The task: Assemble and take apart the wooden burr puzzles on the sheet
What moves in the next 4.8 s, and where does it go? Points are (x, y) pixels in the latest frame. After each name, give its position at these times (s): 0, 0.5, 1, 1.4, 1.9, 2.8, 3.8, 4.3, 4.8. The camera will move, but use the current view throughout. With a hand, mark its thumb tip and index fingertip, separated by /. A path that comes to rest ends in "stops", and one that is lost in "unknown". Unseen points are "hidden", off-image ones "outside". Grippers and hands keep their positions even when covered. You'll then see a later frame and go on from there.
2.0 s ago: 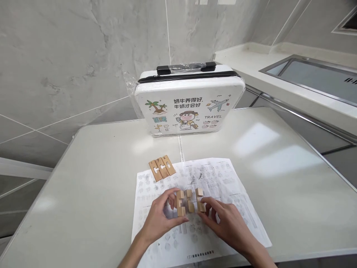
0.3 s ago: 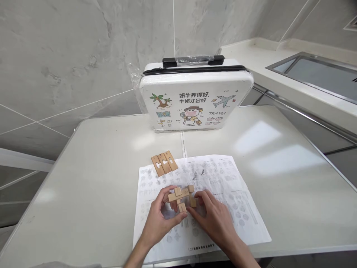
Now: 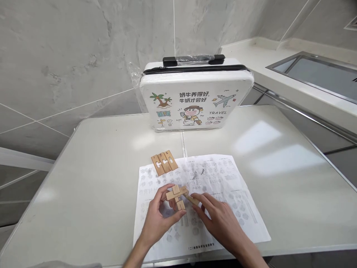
light wooden block burr puzzle: (179, 197) (185, 203) (186, 208) (184, 208) (187, 218) (225, 158) stops
left hand: (185, 209)/(175, 187) (191, 218)/(183, 192) (195, 226)/(189, 197) (192, 231)/(184, 197) (192, 242)/(192, 204) (174, 203)/(176, 202) (151, 196)/(149, 197) (155, 198)/(154, 200) (157, 200)/(156, 201)
right hand: (195, 205)/(190, 198) (196, 209)/(192, 202) (195, 212)/(190, 209) (196, 209)/(190, 200) (193, 213)/(201, 230) (229, 160)/(234, 171) (219, 211)/(225, 223) (217, 213)/(221, 223) (217, 212)/(221, 223)

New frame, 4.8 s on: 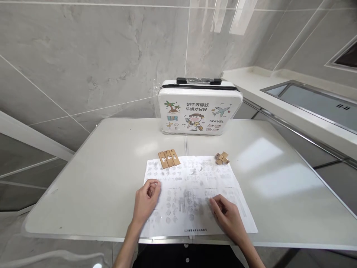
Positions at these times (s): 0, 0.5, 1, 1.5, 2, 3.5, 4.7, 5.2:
brown flat-slat wooden cross puzzle: (169, 159) (169, 159) (169, 159) (169, 159) (170, 158) (188, 192) (194, 193) (198, 196)
left hand: (161, 184)/(159, 187) (160, 183)/(159, 186) (160, 182)/(159, 187) (168, 177)/(164, 171) (177, 164)/(170, 148) (192, 207)/(188, 175) (188, 192)/(187, 189) (186, 193)/(187, 205)
right hand: (210, 200)/(214, 212) (209, 199)/(213, 210) (209, 198)/(212, 209) (208, 197)/(211, 209) (209, 197)/(211, 208) (204, 195)/(206, 203) (205, 208)/(200, 184) (208, 207)/(207, 178)

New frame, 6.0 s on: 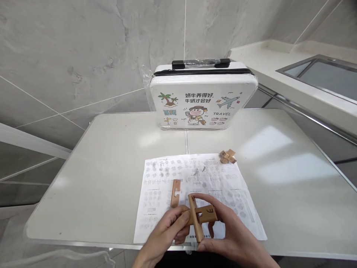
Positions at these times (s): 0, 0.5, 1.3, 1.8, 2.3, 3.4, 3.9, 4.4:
brown flat-slat wooden cross puzzle: (196, 217) (193, 216) (161, 201) (164, 200) (171, 200) (190, 207) (195, 227) (211, 182)
left hand: (190, 212)/(192, 225) (187, 213)/(190, 224) (159, 208)/(167, 208) (164, 206)/(171, 204) (170, 206)/(177, 204) (193, 222)/(194, 233) (190, 228)/(185, 251) (170, 200)/(169, 217)
right hand: (194, 245)/(192, 197) (191, 246)/(190, 197) (179, 206)/(173, 186) (187, 209)/(190, 188) (191, 220)/(189, 197) (192, 222)/(191, 200) (201, 206)/(198, 218) (221, 185)/(218, 188)

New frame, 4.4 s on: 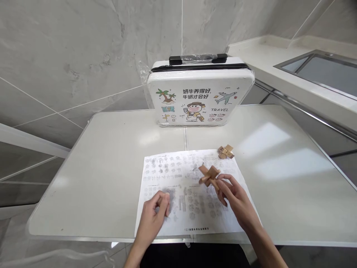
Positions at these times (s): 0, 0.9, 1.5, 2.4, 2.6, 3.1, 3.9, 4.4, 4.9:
brown flat-slat wooden cross puzzle: (209, 176) (212, 153) stops
left hand: (169, 195)/(168, 211) (148, 188)/(148, 201) (150, 188)/(149, 202) (155, 187)/(152, 198) (155, 184)/(152, 196) (147, 178)/(147, 187) (150, 177)/(149, 187) stops
right hand: (219, 179)/(216, 182) (219, 156)/(216, 154) (216, 189)/(214, 188) stops

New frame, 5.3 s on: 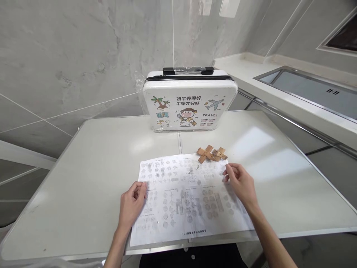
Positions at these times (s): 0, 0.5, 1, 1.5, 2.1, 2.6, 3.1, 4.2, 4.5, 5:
light wooden block burr puzzle: (220, 154) (222, 155) (198, 200) (195, 217) (190, 205) (189, 203) (192, 198) (184, 196) stops
left hand: (147, 184)/(145, 194) (147, 185)/(145, 195) (187, 213)/(187, 190) (206, 242)/(202, 204) (203, 218)/(195, 193) (197, 213)/(193, 191) (194, 211)/(187, 187) (173, 199)/(170, 204) (176, 203)/(173, 207) (185, 212)/(178, 203)
right hand: (226, 166)/(226, 169) (228, 156)/(228, 164) (210, 204)/(203, 205) (199, 225)/(197, 229) (197, 209)/(194, 207) (199, 205)/(193, 203) (202, 202)/(198, 199) (198, 202)/(200, 204) (196, 201)/(199, 204) (195, 203)/(196, 203)

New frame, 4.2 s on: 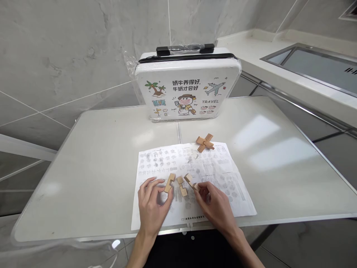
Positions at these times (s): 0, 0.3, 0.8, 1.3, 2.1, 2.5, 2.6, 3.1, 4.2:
light wooden block burr puzzle: (181, 185) (181, 185) (180, 186) (183, 186) (147, 154) stops
brown flat-slat wooden cross puzzle: (205, 143) (205, 143) (205, 143) (205, 143) (205, 143) (205, 143) (205, 143) (205, 143) (191, 156)
left hand: (170, 188)/(167, 192) (173, 191)/(169, 195) (182, 200)/(175, 191) (190, 197)/(186, 173) (156, 159)/(147, 146) (156, 158)/(147, 146) (158, 159)/(148, 143) (191, 160)/(189, 157) (191, 169)/(186, 141)
right hand: (195, 190)/(197, 192) (192, 190)/(196, 192) (192, 192)/(193, 191) (197, 190)/(194, 193) (197, 190)/(194, 195) (197, 190)/(194, 195) (197, 190)/(195, 195) (197, 185)/(197, 190) (196, 160)/(203, 169)

